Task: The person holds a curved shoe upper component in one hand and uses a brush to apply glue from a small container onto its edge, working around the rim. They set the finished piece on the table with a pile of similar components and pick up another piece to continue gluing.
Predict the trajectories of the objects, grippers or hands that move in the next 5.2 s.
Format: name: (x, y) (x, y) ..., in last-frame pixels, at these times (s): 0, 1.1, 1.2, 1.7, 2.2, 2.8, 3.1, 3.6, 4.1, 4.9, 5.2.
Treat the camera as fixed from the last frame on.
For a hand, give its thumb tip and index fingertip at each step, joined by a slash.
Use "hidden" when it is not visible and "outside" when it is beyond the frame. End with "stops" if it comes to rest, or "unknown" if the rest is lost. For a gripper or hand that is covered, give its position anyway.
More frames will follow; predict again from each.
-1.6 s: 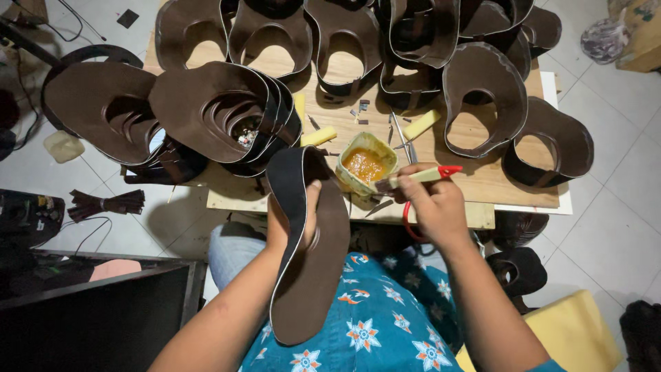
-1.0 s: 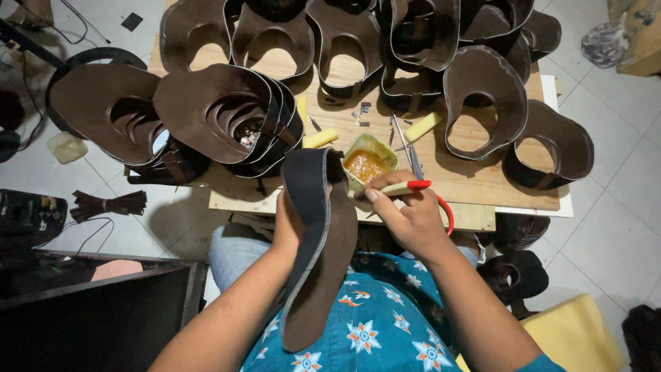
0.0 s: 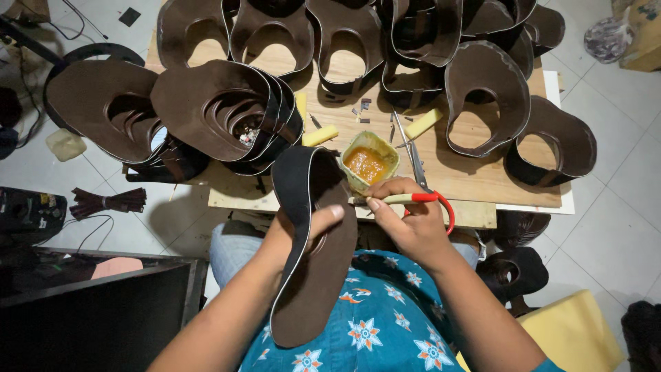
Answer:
brown and black shoe upper: (315, 243) (316, 220) (311, 220) (312, 220) (332, 228) (318, 215) (314, 211) (308, 209) (306, 204) (314, 221) (314, 211)
red-tipped glue brush: (395, 198) (391, 155) (384, 157) (405, 157) (398, 169) (406, 189) (403, 191) (385, 151) (379, 148) (403, 187) (401, 186)
left hand: (333, 215)/(333, 204) (331, 216)/(321, 217) (326, 218)/(321, 211) (327, 219)/(326, 211) (347, 226)/(352, 204) (332, 210)/(330, 196) (331, 205)/(326, 193) (332, 220)/(338, 206) (322, 212)/(332, 202) (332, 207)/(340, 197) (339, 213)/(347, 202)
right hand: (373, 207)/(377, 197) (382, 156)/(385, 149) (374, 161)/(379, 152) (399, 157)/(401, 147) (377, 176)/(379, 170) (382, 195)/(383, 191) (383, 199)/(384, 190) (376, 156)/(377, 148) (364, 155)/(371, 145) (389, 192)/(388, 183) (384, 192)/(385, 183)

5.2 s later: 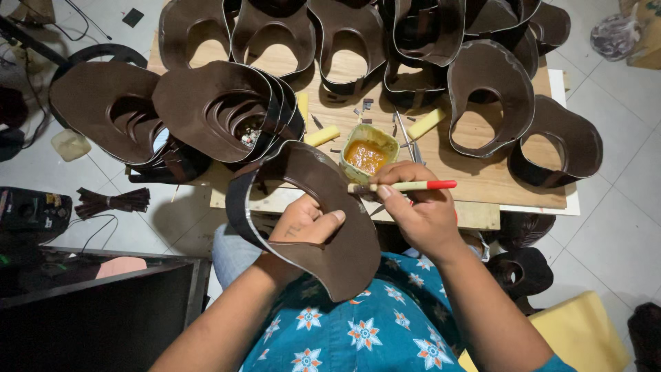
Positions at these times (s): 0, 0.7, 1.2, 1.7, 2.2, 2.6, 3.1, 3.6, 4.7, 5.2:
brown and black shoe upper: (315, 212) (314, 249) (305, 250) (315, 221) (312, 222) (307, 229) (307, 242) (306, 283) (308, 283) (310, 265)
red-tipped glue brush: (403, 187) (413, 192) (421, 181) (391, 154) (412, 149) (422, 183) (416, 192) (425, 181) (426, 194) (424, 177)
left hand: (340, 215)/(349, 203) (337, 217)/(351, 229) (325, 212)/(341, 231) (344, 203)/(327, 226) (335, 199)/(335, 221) (328, 205)/(340, 213) (328, 210)/(345, 224) (346, 205)/(353, 209) (336, 228)/(354, 249) (327, 195)/(334, 166)
right hand: (386, 193)/(387, 184) (401, 198)/(401, 187) (411, 183)/(408, 174) (382, 152)/(397, 133) (408, 149)/(422, 126) (409, 185)/(406, 179) (400, 196)/(402, 187) (409, 184)/(412, 174) (405, 199)/(409, 189) (406, 178)/(403, 163)

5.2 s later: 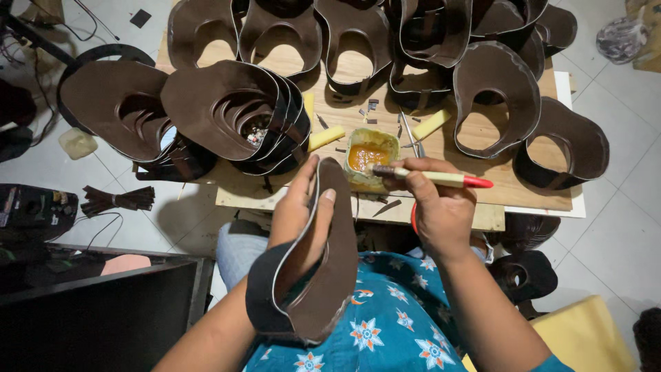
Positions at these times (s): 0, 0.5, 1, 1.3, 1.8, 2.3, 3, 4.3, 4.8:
brown and black shoe upper: (315, 263) (316, 268) (313, 267) (323, 257) (325, 265) (323, 251) (315, 241) (317, 246) (322, 238)
red-tipped glue brush: (430, 177) (427, 179) (421, 192) (430, 173) (419, 172) (391, 141) (397, 148) (407, 194) (395, 147)
left hand: (333, 193)/(340, 165) (327, 205)/(352, 209) (322, 197)/(349, 195) (336, 199)/(336, 164) (330, 207)/(339, 183) (321, 205)/(304, 166) (319, 211)/(334, 207) (322, 208)/(330, 190) (337, 233)/(338, 217)
right hand: (412, 177)/(409, 163) (408, 177)/(408, 169) (402, 193)/(403, 184) (413, 171)/(414, 162) (398, 170)/(397, 170) (379, 147)/(387, 137) (384, 152)/(389, 138) (391, 197)/(390, 191) (382, 153)/(394, 146)

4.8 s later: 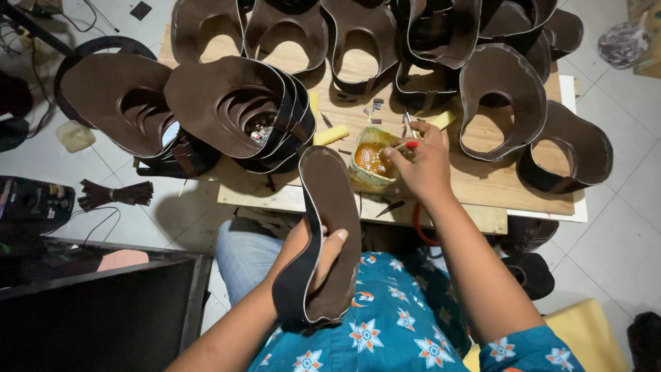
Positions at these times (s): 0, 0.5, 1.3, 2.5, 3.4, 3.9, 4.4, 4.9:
brown and black shoe upper: (325, 238) (314, 221) (320, 220) (334, 227) (319, 224) (318, 221) (307, 205) (311, 205)
red-tipped glue brush: (399, 148) (414, 147) (414, 185) (421, 184) (413, 206) (406, 213) (412, 215) (402, 233)
left hand: (340, 233)/(341, 217) (329, 215)/(330, 209) (338, 220)/(344, 215) (342, 211)/(339, 192) (336, 211)/(342, 210) (344, 227)/(345, 220) (341, 217)/(343, 203) (337, 212)/(332, 206)
right hand: (386, 153)/(398, 147) (402, 149)/(410, 135) (397, 188)/(396, 184) (405, 185)/(405, 175) (389, 205)/(388, 198) (389, 216)/(387, 210) (392, 221)/(389, 211) (382, 235)/(382, 228)

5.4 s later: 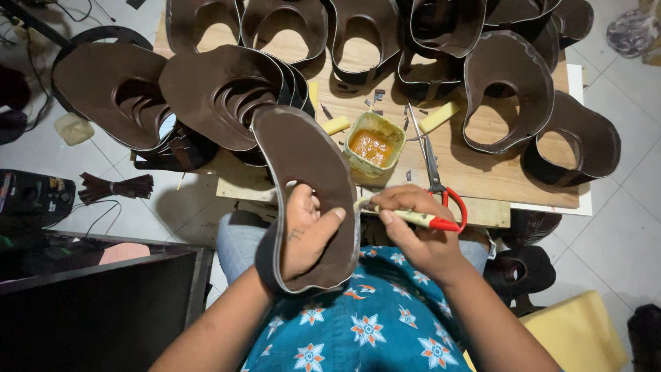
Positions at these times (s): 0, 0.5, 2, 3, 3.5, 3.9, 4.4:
brown and black shoe upper: (310, 191) (310, 194) (360, 162) (343, 6) stops
red-tipped glue brush: (408, 216) (407, 216) (416, 164) (416, 164) (416, 164) (425, 164) (413, 167)
left hand: (342, 212)/(337, 191) (342, 214)/(336, 198) (324, 183)/(318, 143) (333, 174)/(325, 169) (364, 184)/(330, 141) (387, 174)/(343, 111) (381, 190)/(354, 124)
right hand: (385, 218)/(383, 208) (386, 220)/(385, 210) (376, 243)/(349, 203) (354, 23)/outside (441, 155)/(413, 162) (426, 136)/(419, 149) (403, 169)/(406, 160)

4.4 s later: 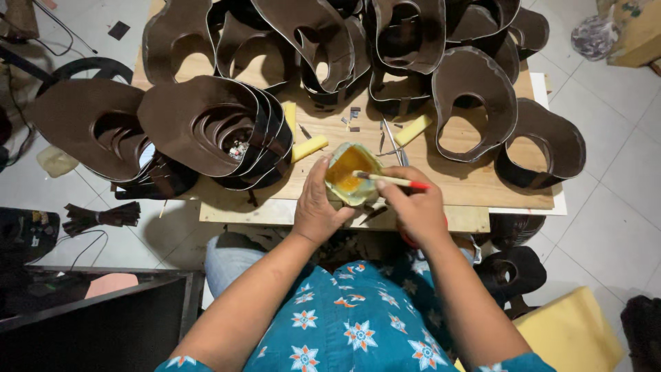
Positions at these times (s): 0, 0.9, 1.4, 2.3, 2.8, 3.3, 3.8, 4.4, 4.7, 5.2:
red-tipped glue brush: (391, 180) (374, 166) (420, 169) (410, 154) (398, 168) (404, 174) (389, 192) (383, 221) (393, 202) (377, 218)
brown and black shoe upper: (199, 124) (199, 124) (199, 124) (286, 126) (368, 231) (300, 224) (289, 209) (294, 217) (301, 223) (302, 221)
left hand: (362, 204)/(329, 143) (361, 201)/(325, 142) (328, 196)/(311, 167) (253, 174)/(239, 161) (361, 243)/(363, 202) (294, 196)/(309, 198) (322, 210)/(327, 210) (315, 205)/(303, 221) (320, 214)/(317, 217) (319, 211)/(318, 210)
right hand: (382, 182)/(385, 173) (367, 173)/(371, 163) (414, 163)/(406, 167) (401, 170)/(407, 142) (369, 182)/(385, 138) (408, 169)/(398, 159) (375, 194)/(373, 186) (369, 228)/(368, 220) (375, 208)/(380, 191) (361, 230)/(360, 218)

